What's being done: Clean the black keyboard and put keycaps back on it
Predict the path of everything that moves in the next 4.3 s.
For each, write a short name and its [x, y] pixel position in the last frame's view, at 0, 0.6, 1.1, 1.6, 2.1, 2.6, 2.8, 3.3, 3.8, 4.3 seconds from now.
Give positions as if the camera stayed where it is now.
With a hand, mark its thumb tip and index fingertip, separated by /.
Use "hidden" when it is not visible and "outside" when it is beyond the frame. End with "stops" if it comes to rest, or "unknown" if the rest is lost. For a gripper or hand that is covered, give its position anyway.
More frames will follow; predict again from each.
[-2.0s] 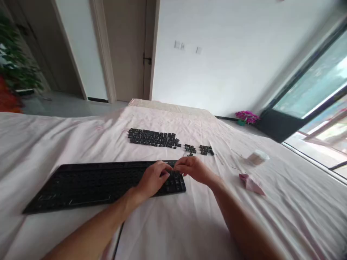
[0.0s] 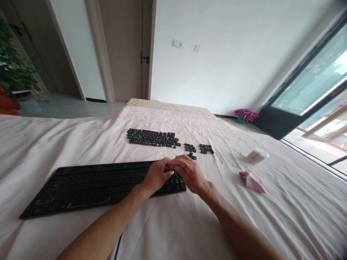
wire keycap puller: [173, 164] [179, 163] [195, 153] [217, 151] [206, 155] [188, 161] [180, 164] [165, 178] [169, 178] [169, 178]
small black keycap: hidden [172, 166] [188, 157] [211, 153] [211, 153] [209, 153] stops
left hand: [170, 172]/[174, 167] [171, 170]/[170, 155] [171, 170]/[172, 156] [171, 170]/[175, 161] [171, 170]/[174, 163] [169, 168]/[174, 167] [164, 171]/[169, 170] [163, 176]/[167, 175] [165, 181]/[167, 181] [170, 183]/[166, 183]
right hand: [176, 168]/[167, 165] [175, 166]/[175, 167] [191, 157]/[188, 156] [214, 153]/[211, 152] [213, 151]/[211, 151] [187, 153]/[179, 157] [176, 166]/[172, 172] [168, 177]/[165, 183] [169, 177]/[166, 184] [168, 177]/[167, 186]

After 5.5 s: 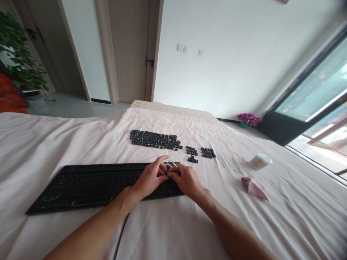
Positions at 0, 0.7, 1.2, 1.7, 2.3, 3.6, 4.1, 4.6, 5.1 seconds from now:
wire keycap puller: [172, 165] [213, 152] [212, 154] [185, 166] [177, 176] [176, 167] [190, 161] [217, 157] [214, 155]
small black keycap: [167, 171] [206, 159] stops
small black keycap: hidden hidden hidden hidden hidden [172, 169] [187, 164] [213, 159] [210, 160]
left hand: [166, 177]/[170, 158] [166, 177]/[173, 167] [167, 177]/[173, 171] [166, 179]/[173, 177] [169, 184]/[172, 183] [170, 178]/[174, 164] [170, 176]/[174, 161] [171, 178]/[177, 170] [171, 178]/[177, 174]
right hand: [169, 174]/[169, 174] [209, 159]/[208, 159] [209, 155]/[208, 158] [187, 160]/[179, 161] [174, 177]/[171, 182] [178, 170]/[172, 167] [187, 163]/[187, 165] [213, 159]/[212, 158] [211, 160]/[210, 158]

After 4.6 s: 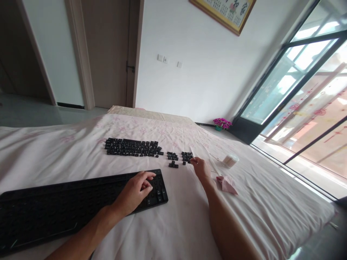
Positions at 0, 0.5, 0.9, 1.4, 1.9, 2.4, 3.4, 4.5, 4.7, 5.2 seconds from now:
wire keycap puller: [195, 160] [193, 158] [192, 159] [172, 170] [161, 183] [160, 184] [158, 176] [196, 162] [195, 162] [192, 156]
small black keycap: hidden hidden hidden hidden hidden hidden [155, 172] [191, 163] [190, 164] [188, 165]
left hand: [150, 186]/[156, 177] [150, 187]/[156, 181] [150, 187]/[156, 184] [149, 188]/[156, 183] [150, 190]/[157, 185] [156, 194]/[156, 192] [154, 185]/[156, 171] [153, 184]/[158, 178] [152, 184]/[158, 180] [149, 177]/[153, 173]
right hand: [192, 162]/[191, 161] [190, 163]/[189, 161] [190, 161]/[190, 162] [171, 162]/[167, 166] [160, 186]/[159, 187] [157, 187]/[155, 190] [157, 178]/[158, 183] [193, 163]/[191, 162] [193, 163]/[191, 162] [192, 153]/[190, 157]

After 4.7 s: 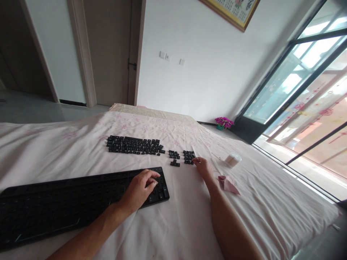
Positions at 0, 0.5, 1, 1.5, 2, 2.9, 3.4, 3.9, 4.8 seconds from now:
wire keycap puller: [197, 161] [194, 155] [159, 186] [156, 189] [156, 193] [159, 185] [165, 188] [168, 192] [159, 187]
left hand: [154, 182]/[160, 178] [151, 175]/[155, 171] [148, 202]/[152, 184] [145, 202]/[152, 186] [148, 201]/[147, 197] [153, 202]/[150, 195] [156, 195]/[152, 197] [156, 197]/[151, 201] [151, 192]/[154, 181]
right hand: [195, 161]/[193, 161] [195, 152]/[192, 156] [157, 174]/[157, 176] [153, 190]/[154, 193] [145, 202]/[146, 200] [148, 196]/[151, 198] [150, 191]/[154, 196] [154, 192]/[157, 199] [162, 182]/[154, 178]

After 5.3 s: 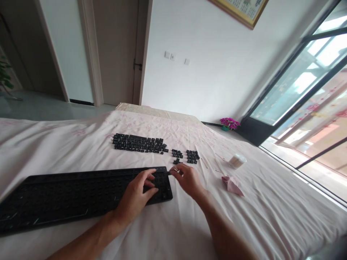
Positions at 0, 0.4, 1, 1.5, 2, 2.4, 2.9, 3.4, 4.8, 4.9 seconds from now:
wire keycap puller: [178, 171] [198, 159] [197, 156] [176, 177] [170, 187] [173, 186] [169, 189] [172, 185] hidden hidden
wide black keycap: [169, 173] [191, 164] stops
small black keycap: hidden hidden hidden hidden hidden hidden hidden [161, 189] [196, 165] [196, 165]
left hand: [153, 187]/[156, 171] [152, 185]/[157, 176] [151, 185]/[157, 180] [151, 187]/[158, 186] [152, 188]/[159, 187] [155, 192]/[162, 191] [168, 195]/[162, 194] [162, 190]/[164, 189] [160, 189]/[166, 182] [159, 189]/[166, 182]
right hand: [173, 170]/[172, 172] [195, 163]/[195, 165] [197, 155]/[195, 161] [176, 171]/[173, 172] [171, 187]/[165, 188] [167, 191]/[163, 194] [163, 190]/[157, 195] [165, 185]/[159, 190] [198, 163]/[197, 165] [198, 164]/[197, 165]

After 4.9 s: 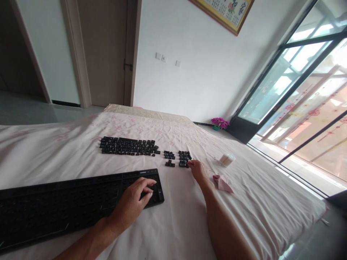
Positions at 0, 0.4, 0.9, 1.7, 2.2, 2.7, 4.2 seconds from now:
wire keycap puller: hidden [180, 170] [165, 187] [161, 191] [161, 187] [165, 180] [160, 183]
left hand: [150, 193]/[156, 185] [149, 192]/[156, 184] [149, 193]/[156, 186] [152, 195]/[156, 191] [151, 196]/[155, 192] [157, 199]/[156, 195] [162, 193]/[158, 190]
right hand: [190, 164]/[189, 166] [182, 159]/[174, 165] [163, 188]/[161, 189] [154, 194]/[151, 196] [155, 192]/[153, 194] [156, 191]/[153, 194] [156, 184]/[155, 188]

